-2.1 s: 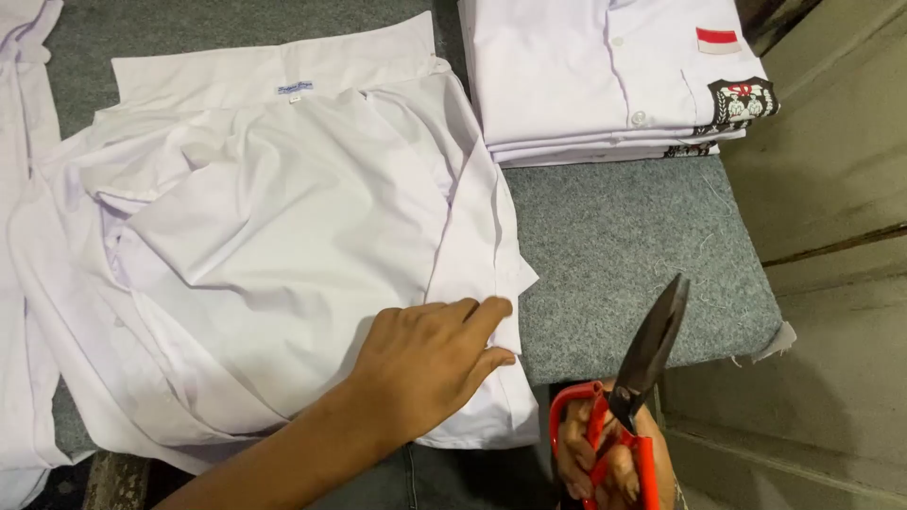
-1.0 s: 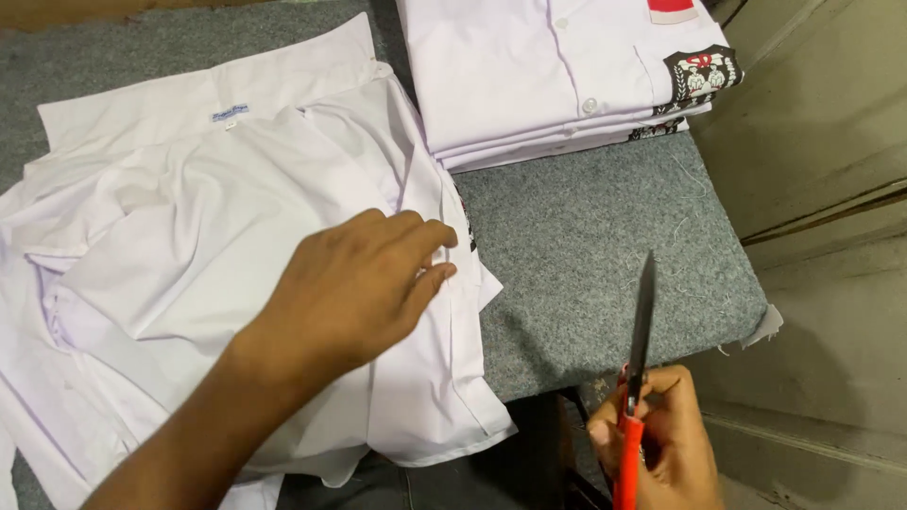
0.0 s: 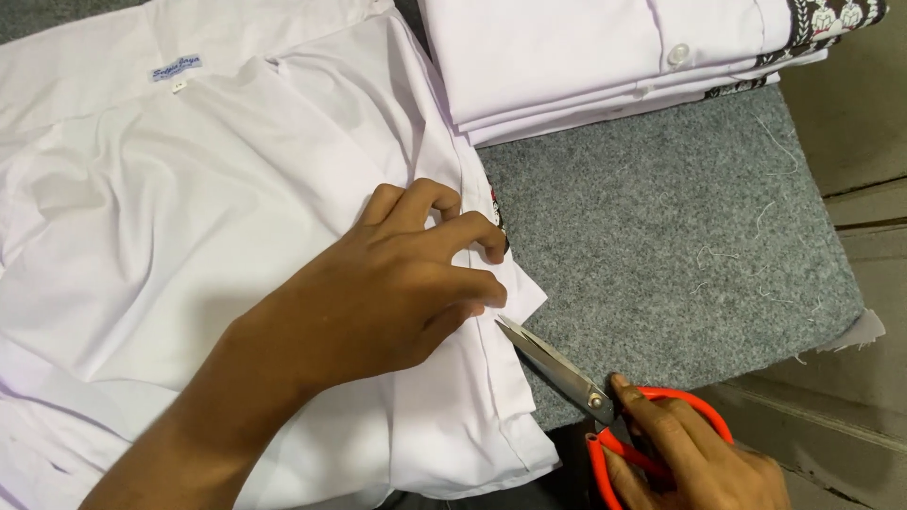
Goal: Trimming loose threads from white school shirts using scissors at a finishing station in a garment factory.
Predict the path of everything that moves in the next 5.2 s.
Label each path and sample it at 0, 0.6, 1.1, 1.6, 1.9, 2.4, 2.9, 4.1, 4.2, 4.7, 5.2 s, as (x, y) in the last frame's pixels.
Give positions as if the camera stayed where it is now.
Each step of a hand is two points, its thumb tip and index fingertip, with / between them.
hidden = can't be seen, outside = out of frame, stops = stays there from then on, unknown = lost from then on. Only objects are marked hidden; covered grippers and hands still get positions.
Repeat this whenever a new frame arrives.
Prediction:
left hand: (462, 292)/(479, 310) (462, 276)/(478, 304) (458, 277)/(472, 308) (473, 288)/(476, 308) (451, 282)/(477, 306) (454, 284)/(483, 305) (445, 282)/(482, 306) (482, 312)/(497, 313) stops
right hand: (611, 429)/(626, 376) (597, 434)/(619, 378) (600, 450)/(620, 384) (603, 463)/(628, 388) (602, 461)/(628, 396) (605, 458)/(623, 397) (610, 459)/(625, 399) (614, 479)/(618, 414) (612, 468)/(608, 397) (628, 463)/(634, 389) (623, 466)/(626, 395)

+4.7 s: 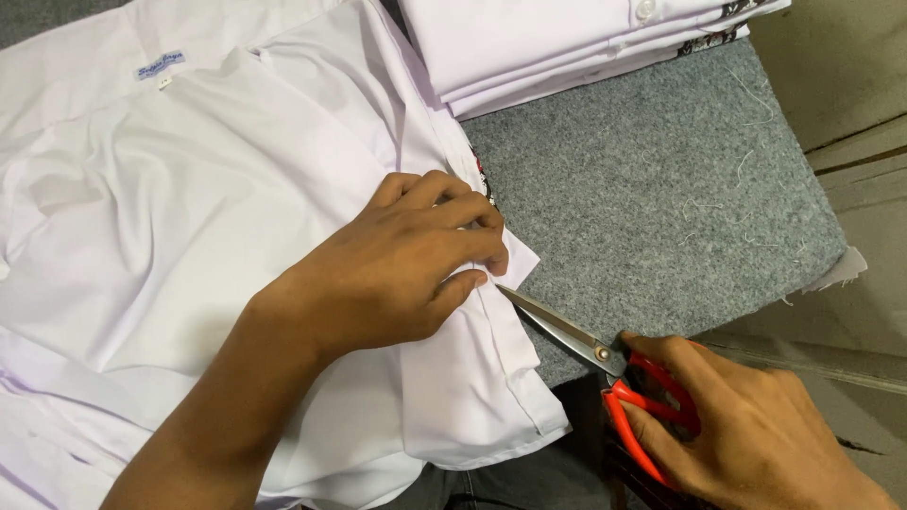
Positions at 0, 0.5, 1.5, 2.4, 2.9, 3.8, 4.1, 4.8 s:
red-handled scissors: (605, 357) (600, 358) (595, 350) (592, 344) (630, 341) (616, 338) (605, 339) (591, 335)
left hand: (472, 274)/(490, 275) (476, 276)/(492, 275) (472, 280)/(494, 279) (468, 281)/(495, 280) (488, 280)/(497, 284) (490, 258)/(485, 272) stops
right hand: (630, 414)/(631, 343) (625, 416)/(623, 350) (617, 406)/(621, 352) (617, 401)/(618, 339) (647, 396)/(640, 341) (638, 388)/(643, 325) (632, 396)/(631, 325) (619, 393)/(618, 322)

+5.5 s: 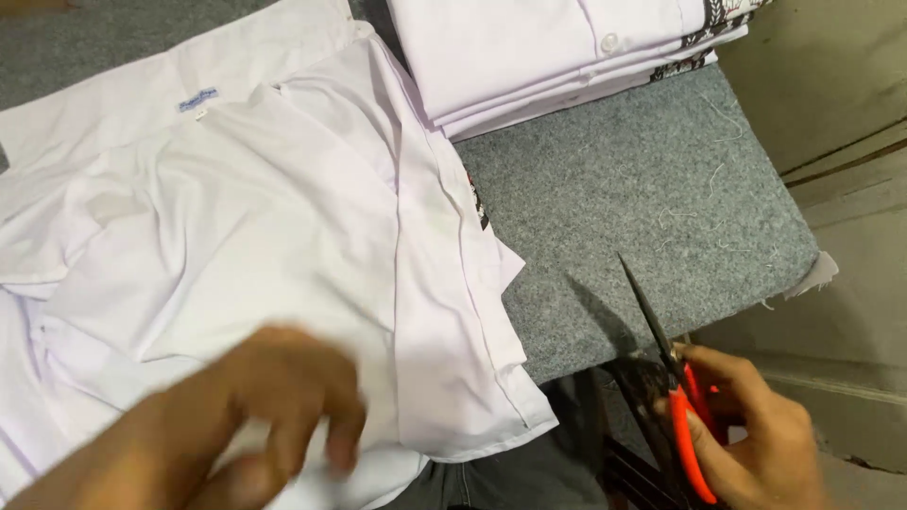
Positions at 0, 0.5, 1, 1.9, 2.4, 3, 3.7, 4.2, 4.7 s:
red-handled scissors: (675, 371) (663, 389) (664, 383) (668, 370) (671, 367) (673, 359) (667, 354) (669, 359) (659, 350)
white school shirt: (241, 276) (241, 276) (241, 276) (241, 276) (255, 304) (278, 322) (266, 354) (142, 466) (236, 351)
right hand: (671, 408)/(682, 352) (649, 423)/(669, 367) (655, 415)/(667, 359) (656, 405)/(667, 352) (659, 409)/(667, 357) (661, 402)/(670, 350) (663, 397)/(668, 344) (667, 392)/(672, 342) (648, 376)/(662, 331)

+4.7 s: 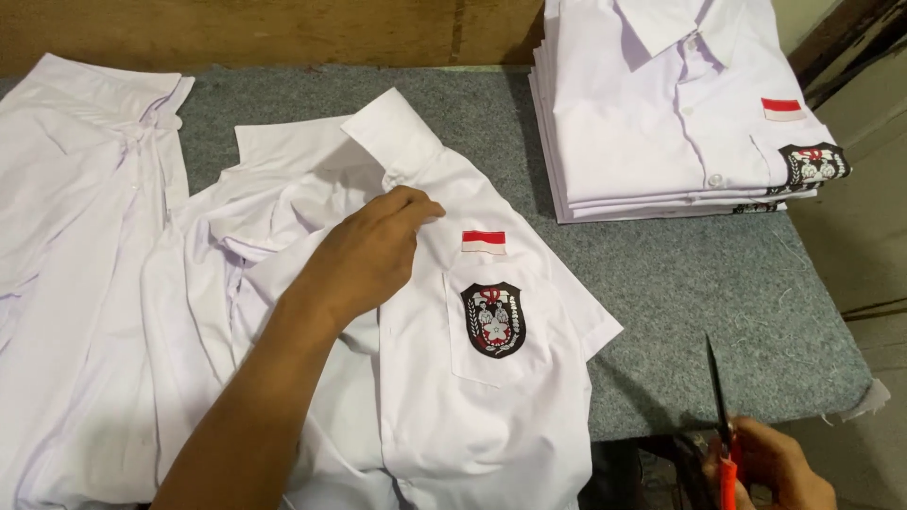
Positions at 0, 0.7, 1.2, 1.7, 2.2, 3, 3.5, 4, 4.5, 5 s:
red-handled scissors: (726, 439) (542, 177) (555, 188) (551, 253) (548, 271) (553, 264) (550, 262) (550, 264) (602, 187) (553, 64)
white school shirt: (383, 340) (383, 316) (383, 316) (381, 306) (374, 306) (377, 297) (379, 294) (377, 297) (382, 311) (382, 311)
left hand: (398, 234)/(438, 214) (358, 196)/(360, 168) (437, 235)/(450, 229) (453, 241)/(459, 230) (453, 241)/(458, 242) (443, 226)/(443, 237) (446, 221)/(447, 235) (439, 224)/(445, 234) (270, 190)/(276, 214) unknown
right hand: (714, 462)/(730, 423) (548, 213)/(551, 166) (581, 238)/(562, 187) (581, 280)/(559, 247) (577, 300)/(551, 260) (586, 297)/(563, 251) (584, 295)/(562, 246) (590, 299)/(562, 247) (614, 232)/(616, 176) (564, 123)/(566, 68)

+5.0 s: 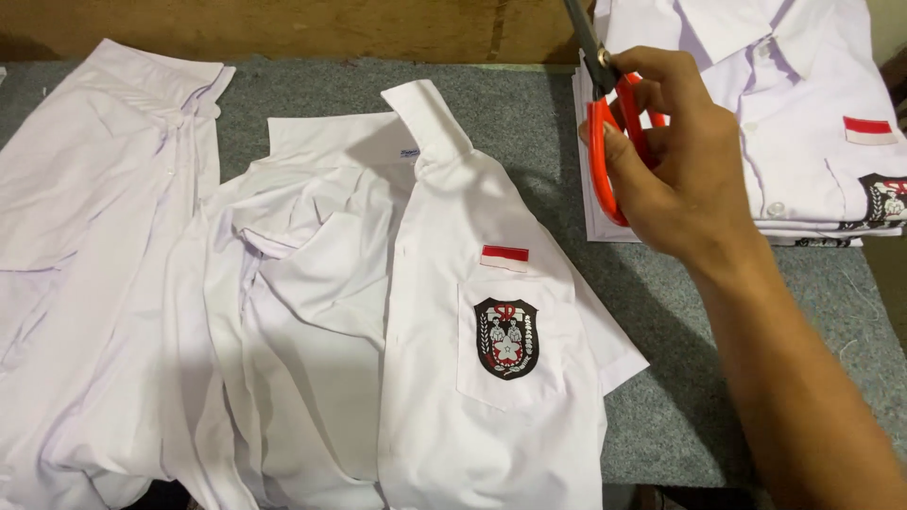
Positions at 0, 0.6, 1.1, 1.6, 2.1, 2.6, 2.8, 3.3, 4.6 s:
red-handled scissors: (599, 68) (579, 178) (528, 248) (538, 250) (533, 257) (526, 256) (517, 254) (505, 260) (530, 254)
right hand: (606, 134)/(613, 74) (583, 212)/(564, 181) (537, 279)/(526, 264) (554, 273)/(534, 273) (550, 280)/(531, 277) (534, 274)/(518, 275) (540, 267)/(514, 272) (527, 279)/(512, 284) (533, 282)/(528, 266)

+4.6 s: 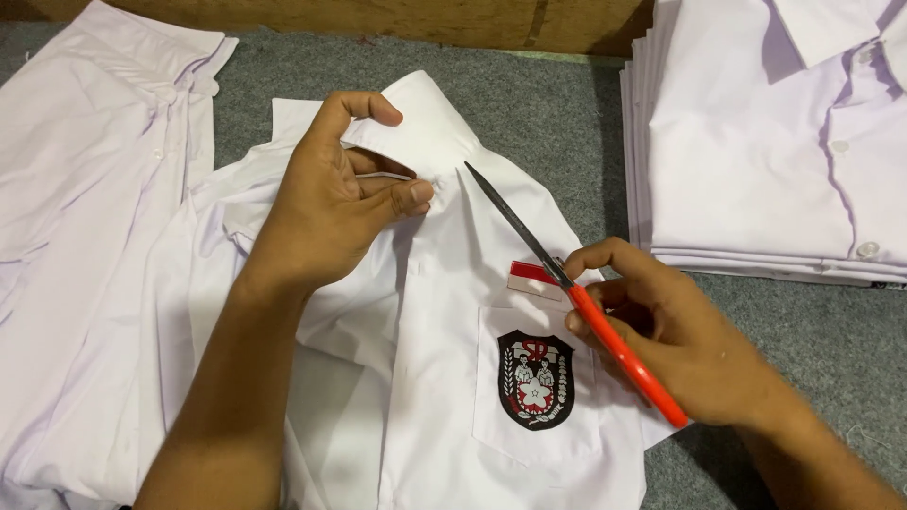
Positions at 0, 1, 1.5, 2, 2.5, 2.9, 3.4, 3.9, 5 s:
red-handled scissors: (565, 280) (555, 264) (572, 251) (573, 258) (565, 260) (565, 258) (616, 238) (669, 190) (566, 249)
left hand: (430, 187)/(392, 129) (420, 163)/(399, 126) (434, 180)/(399, 127) (446, 180)/(404, 147) (467, 194)/(424, 171) (475, 197)/(429, 177) (466, 190)/(423, 166) (448, 173)/(440, 158) (471, 191)/(460, 146)
right hand: (568, 316)/(562, 294) (566, 318)/(580, 256) (579, 309)/(592, 241) (573, 314)/(591, 246) (564, 312)/(587, 247) (563, 311)/(588, 250) (599, 281)/(632, 223) (664, 221)/(656, 210) (573, 296)/(587, 245)

